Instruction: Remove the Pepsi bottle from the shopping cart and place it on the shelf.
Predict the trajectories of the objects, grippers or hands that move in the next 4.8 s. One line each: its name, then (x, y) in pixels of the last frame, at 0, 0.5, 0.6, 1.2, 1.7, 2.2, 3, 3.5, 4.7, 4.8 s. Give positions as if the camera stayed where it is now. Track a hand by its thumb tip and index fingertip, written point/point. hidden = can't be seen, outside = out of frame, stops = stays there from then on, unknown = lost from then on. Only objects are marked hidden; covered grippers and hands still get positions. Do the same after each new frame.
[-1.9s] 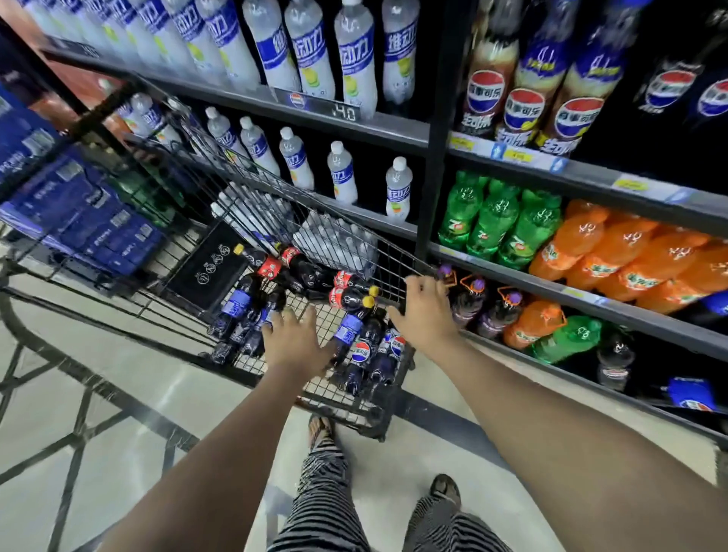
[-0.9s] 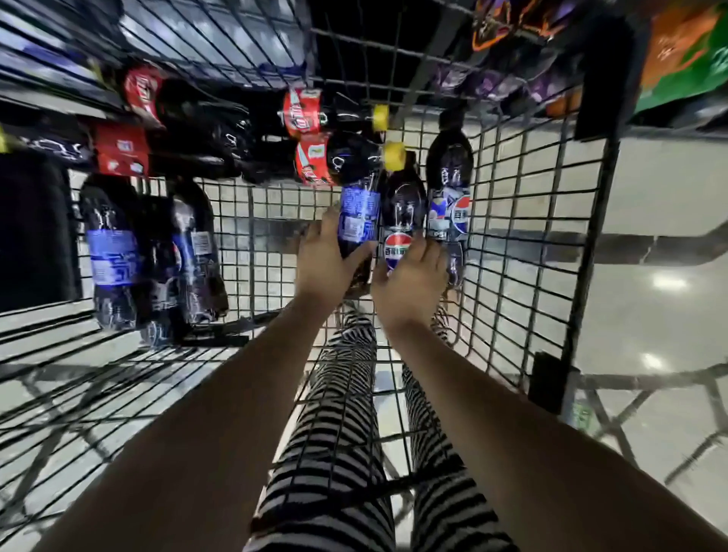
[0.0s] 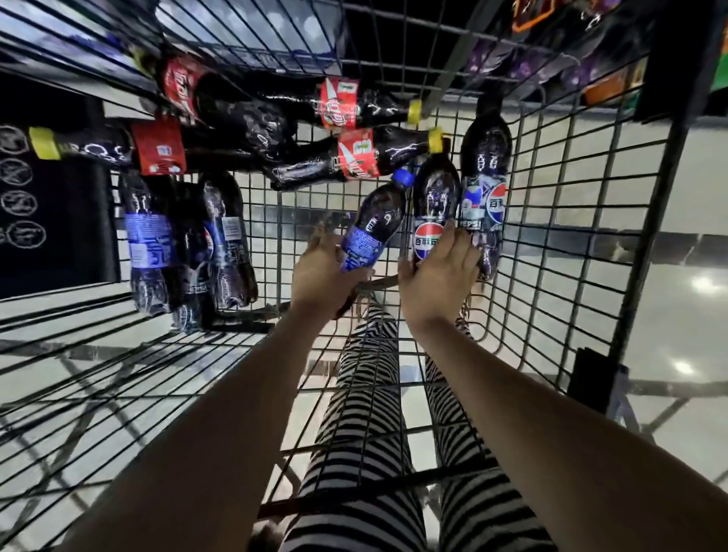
Pepsi bottle with blue cap and blue label: (364, 241) (367, 250) (367, 250) (339, 267) (330, 280) hidden hidden hidden hidden hidden
Pepsi bottle with black cap and black-white label: (431, 228) (432, 231) (433, 232) (409, 236) (424, 274) outside hidden hidden hidden hidden
left hand: (374, 270)/(345, 235) (381, 288)/(342, 241) (381, 286)/(343, 241) (342, 286)/(337, 280) (335, 308)/(333, 281) unknown
right hand: (404, 259)/(453, 226) (407, 262)/(456, 226) (409, 267)/(456, 229) (378, 255)/(410, 254) (385, 302)/(403, 286) outside unknown

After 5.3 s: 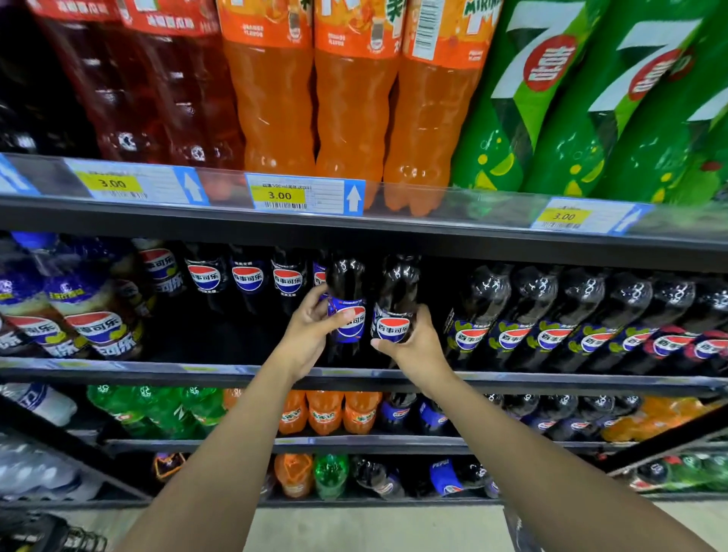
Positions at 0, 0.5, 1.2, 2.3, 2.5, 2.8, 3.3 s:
Pepsi bottle with blue cap and blue label: (346, 311) (340, 316) (348, 313) (371, 305) (371, 306) (372, 306) (363, 306)
Pepsi bottle with black cap and black-white label: (395, 313) (393, 317) (405, 320) (415, 309) (414, 308) (415, 307) (408, 312)
left hand: (355, 320)/(338, 291) (344, 324)/(343, 295) (347, 328)/(346, 294) (378, 334)/(357, 303) (378, 333)/(356, 304) (377, 335)/(353, 310) (271, 408)/(247, 376)
right hand: (373, 340)/(398, 306) (372, 340)/(399, 307) (379, 340)/(412, 312) (397, 338)/(419, 320) (396, 337)/(417, 317) (394, 339)/(415, 324) (318, 419)/(337, 380)

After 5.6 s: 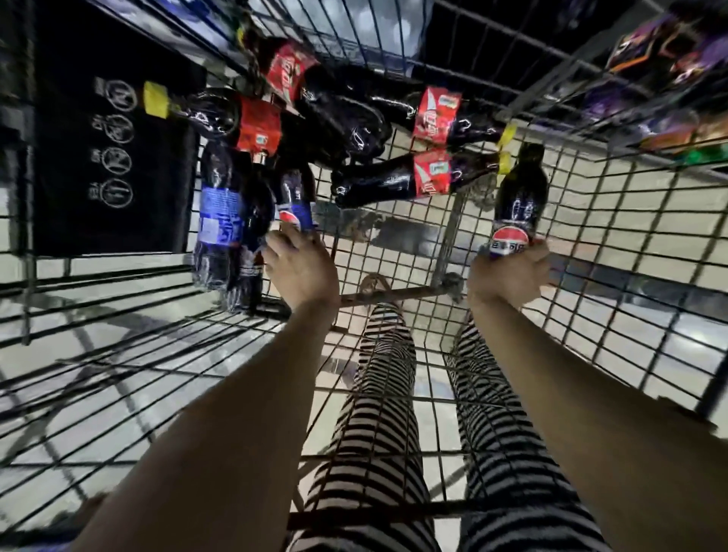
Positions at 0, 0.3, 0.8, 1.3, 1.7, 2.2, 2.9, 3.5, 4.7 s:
Pepsi bottle with black cap and dark blue label: (296, 219) (300, 223) (313, 234) (415, 320) hidden hidden hidden hidden hidden
Pepsi bottle with black cap and black-white label: (514, 231) (504, 238) (511, 251) outside hidden hidden hidden hidden hidden
left hand: (307, 242)/(275, 221) (330, 241)/(284, 225) (345, 240)/(314, 253) (415, 265)/(376, 282) unknown
right hand: (490, 248)/(540, 249) (478, 248)/(524, 252) (471, 256)/(504, 262) (532, 326)/(544, 326) unknown

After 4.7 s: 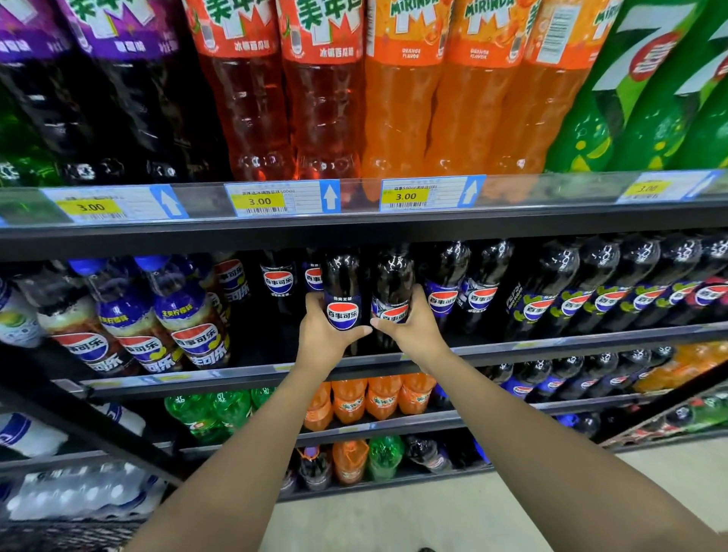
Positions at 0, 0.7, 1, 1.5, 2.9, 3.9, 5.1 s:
Pepsi bottle with black cap and dark blue label: (342, 304) (348, 307) (359, 297) stops
Pepsi bottle with black cap and black-white label: (391, 304) (393, 303) (400, 296) (398, 293) stops
left hand: (371, 329)/(330, 293) (358, 335)/(336, 302) (365, 323)/(342, 292) (363, 323)/(342, 291) outside outside outside
right hand: (373, 321)/(394, 287) (375, 329)/(395, 307) (386, 322)/(408, 305) (381, 316)/(405, 307) outside outside outside

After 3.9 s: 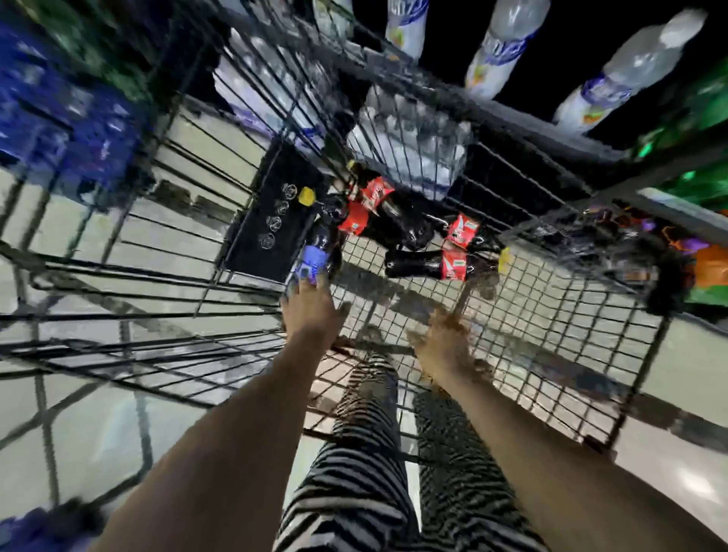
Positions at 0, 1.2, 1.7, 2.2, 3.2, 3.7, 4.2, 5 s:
Pepsi bottle with blue cap and blue label: (314, 257) (349, 274) (398, 310) (422, 315) (465, 345) outside outside hidden
Pepsi bottle with black cap and black label: (320, 284) (320, 284) (320, 284) (328, 278) (371, 307) (692, 495) outside hidden
left hand: (347, 299)/(315, 266) (362, 288)/(349, 272) (385, 336)/(391, 311) (361, 281)/(328, 259) (389, 286)/(386, 284) outside unknown
right hand: (398, 328)/(429, 307) (372, 292)/(382, 292) (392, 278)/(389, 286) (420, 283)/(439, 281) (470, 310)/(509, 310) outside unknown

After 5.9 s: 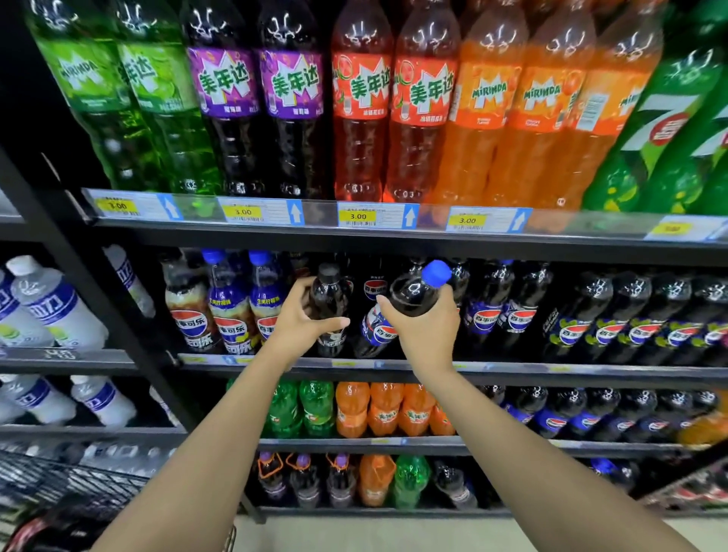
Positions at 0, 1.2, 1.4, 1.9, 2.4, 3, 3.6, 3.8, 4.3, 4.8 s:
Pepsi bottle with blue cap and blue label: (394, 315) (372, 311) (371, 311) (372, 311) (371, 311) (370, 309) (367, 305) stops
left hand: (351, 320)/(326, 280) (355, 275)/(341, 260) (349, 276)/(343, 260) (352, 274)/(331, 268) (352, 274)/(339, 260) (346, 269)/(326, 256) (344, 264)/(338, 262) (343, 265)/(337, 263) (344, 266)/(334, 262) (295, 347)/(287, 331)
right hand: (380, 297)/(415, 291) (348, 292)/(385, 282) (354, 287)/(382, 298) (358, 276)/(388, 288) (358, 275)/(377, 272) (357, 284)/(376, 263) (353, 276)/(370, 266) (354, 274)/(371, 259) (357, 276)/(372, 273) (302, 354)/(320, 336)

